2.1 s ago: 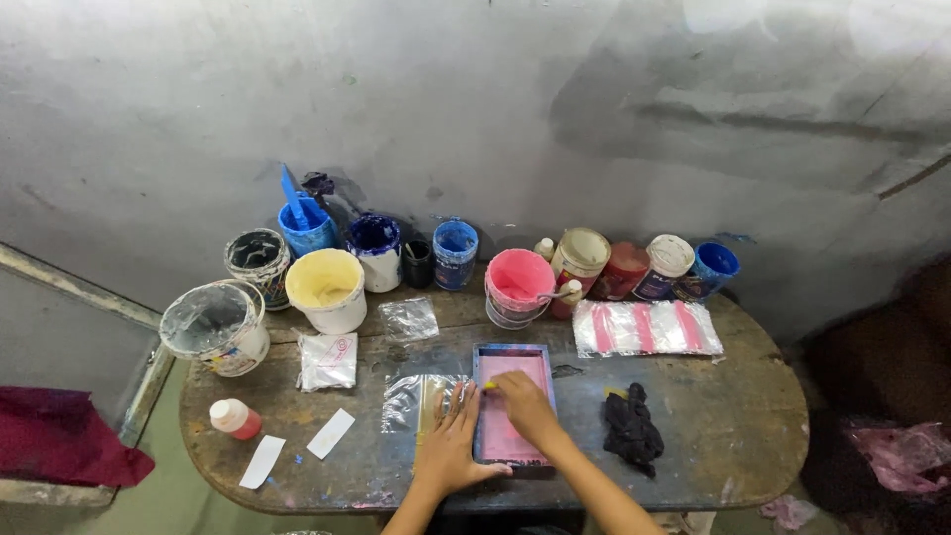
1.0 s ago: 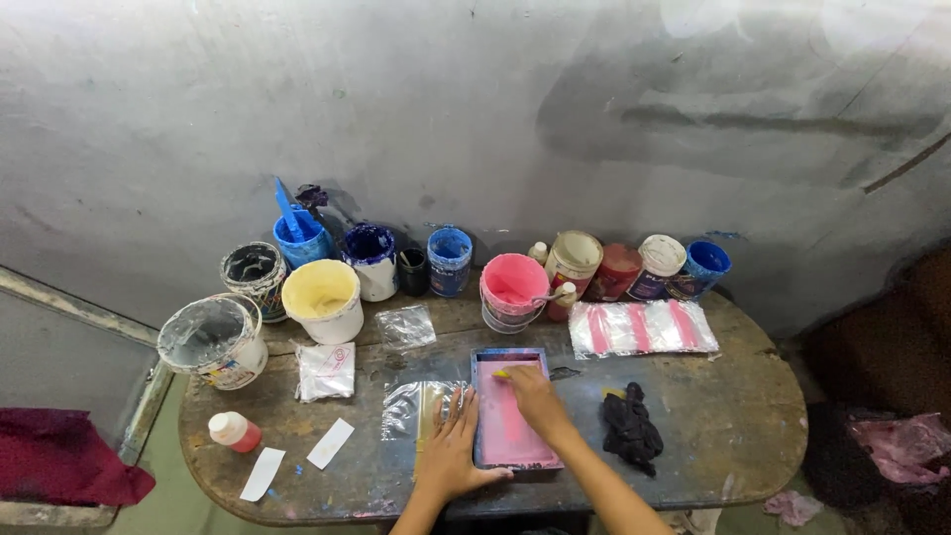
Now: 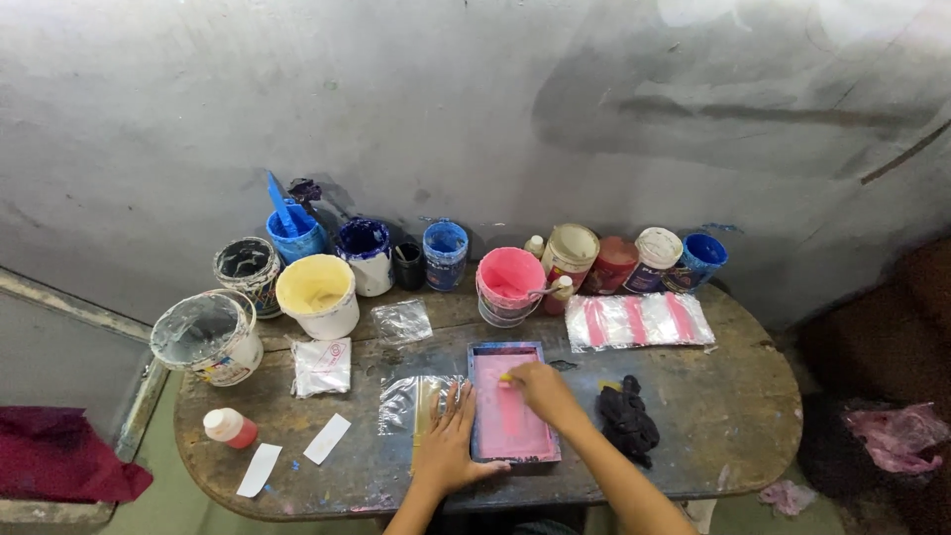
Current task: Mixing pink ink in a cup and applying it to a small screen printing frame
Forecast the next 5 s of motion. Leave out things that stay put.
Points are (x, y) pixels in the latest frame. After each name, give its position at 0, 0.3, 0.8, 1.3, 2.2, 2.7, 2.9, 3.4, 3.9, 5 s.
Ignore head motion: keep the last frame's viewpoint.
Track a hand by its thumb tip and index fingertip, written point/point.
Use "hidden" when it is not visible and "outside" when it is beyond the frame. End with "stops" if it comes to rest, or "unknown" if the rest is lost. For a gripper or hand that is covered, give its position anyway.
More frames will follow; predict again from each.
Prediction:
small yellow squeegee: (507, 379) (494, 365) (495, 414) (511, 388) (515, 405) (518, 424) (525, 366) (520, 374) (528, 428) (517, 354)
right hand: (509, 379)/(505, 384) (502, 371)/(492, 363) (500, 424)/(494, 418) (518, 394)/(506, 394) (517, 411)/(514, 409) (529, 435)/(513, 437) (532, 376)/(521, 370) (522, 381)/(519, 375) (546, 435)/(528, 425) (533, 368)/(514, 357)

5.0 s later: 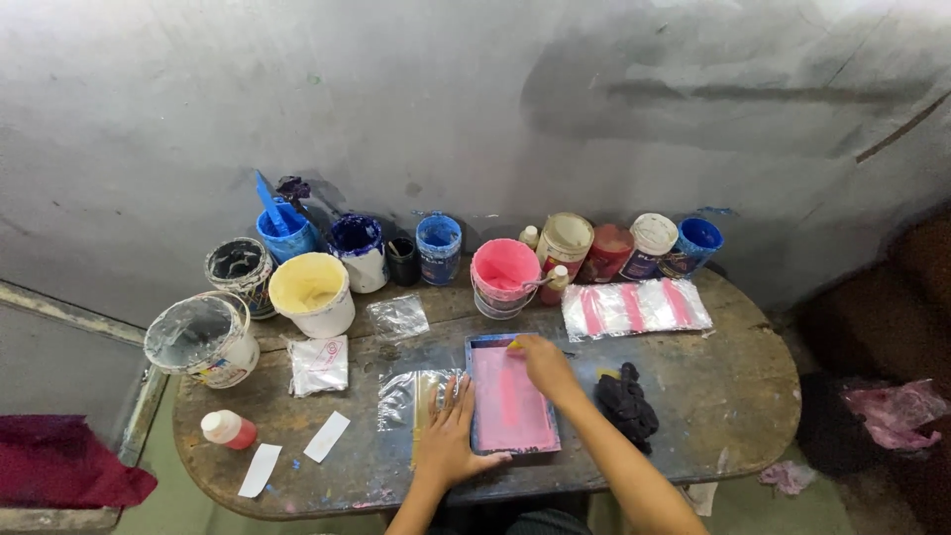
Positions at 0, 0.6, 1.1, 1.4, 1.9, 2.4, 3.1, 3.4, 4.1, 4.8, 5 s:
small yellow squeegee: (514, 346) (517, 393) (520, 408) (504, 354) (503, 389) (509, 428) (486, 367) (493, 418) (480, 349) (484, 424) (486, 437)
right hand: (530, 359)/(511, 349) (527, 400)/(519, 393) (526, 412)/(517, 415) (512, 362)/(500, 348) (512, 400)/(502, 392) (516, 433)/(508, 424) (494, 375)/(484, 370) (506, 427)/(491, 418) (490, 357)/(478, 349) (495, 437)/(484, 422) (487, 454)/(486, 439)

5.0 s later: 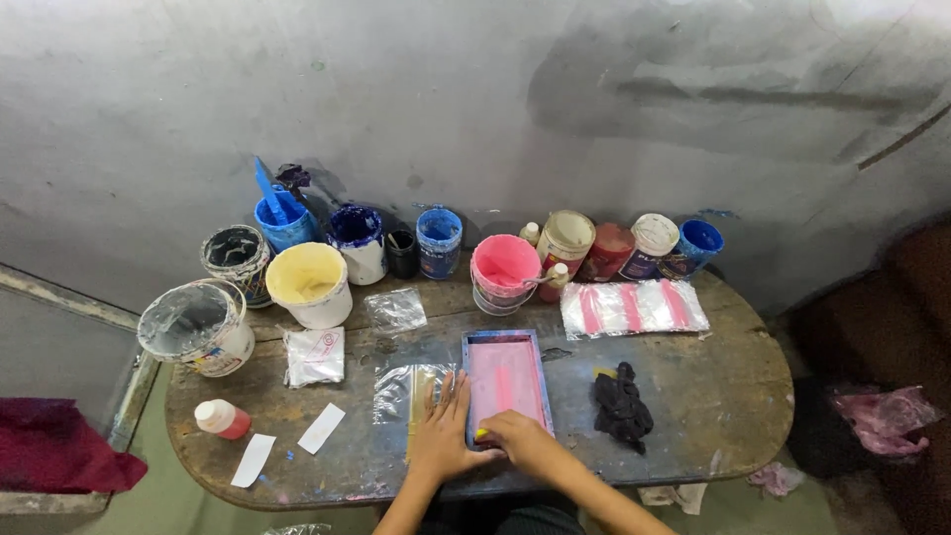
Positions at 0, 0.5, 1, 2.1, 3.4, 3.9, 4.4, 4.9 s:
small yellow squeegee: (481, 434) (494, 343) (498, 420) (516, 404) (523, 408) (524, 428) (525, 425) (522, 394)
right hand: (482, 452)/(482, 436) (500, 349)/(491, 336) (512, 426)/(498, 420) (532, 409)/(515, 408) (537, 417)/(525, 410) (530, 434)/(527, 432) (527, 428)/(522, 422) (521, 397)/(515, 397)

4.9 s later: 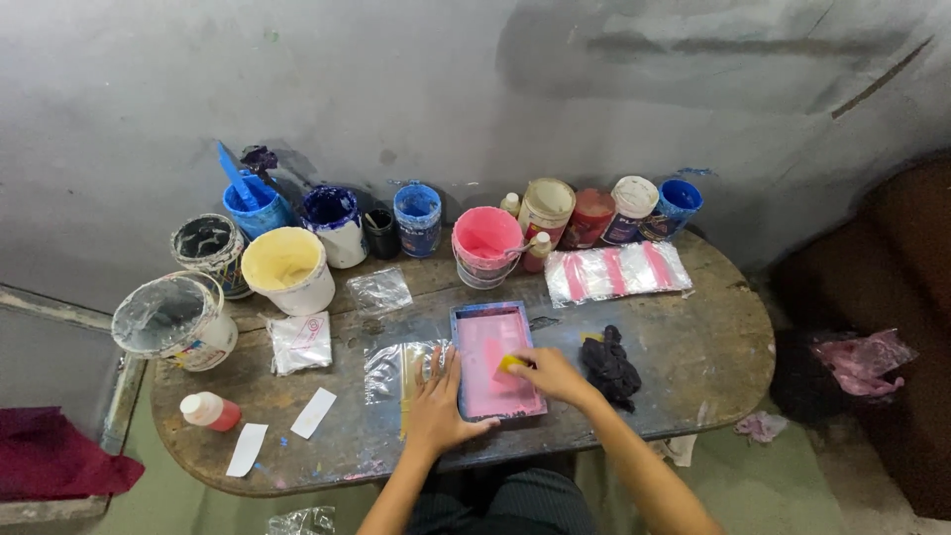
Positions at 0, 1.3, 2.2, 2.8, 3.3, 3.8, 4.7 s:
small yellow squeegee: (510, 364) (480, 346) (500, 319) (487, 322) (475, 330) (483, 329) (477, 347)
right hand: (509, 368)/(503, 368) (483, 354)/(483, 350) (505, 322)/(505, 315) (488, 330)/(488, 325) (477, 334)/(481, 330) (481, 333)/(491, 333) (480, 353)/(477, 348)

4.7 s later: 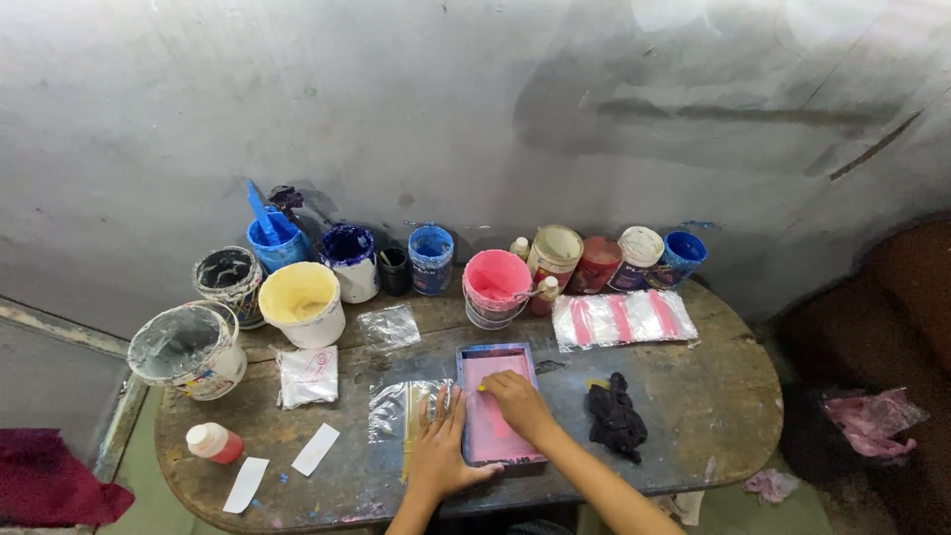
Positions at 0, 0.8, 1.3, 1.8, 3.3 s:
small yellow squeegee: (483, 388) (501, 375) (499, 367) (507, 426) (518, 424)
right hand: (485, 394)/(483, 389) (501, 381)/(497, 384) (499, 374)/(497, 372) (509, 432)/(506, 428) (523, 431)/(517, 424)

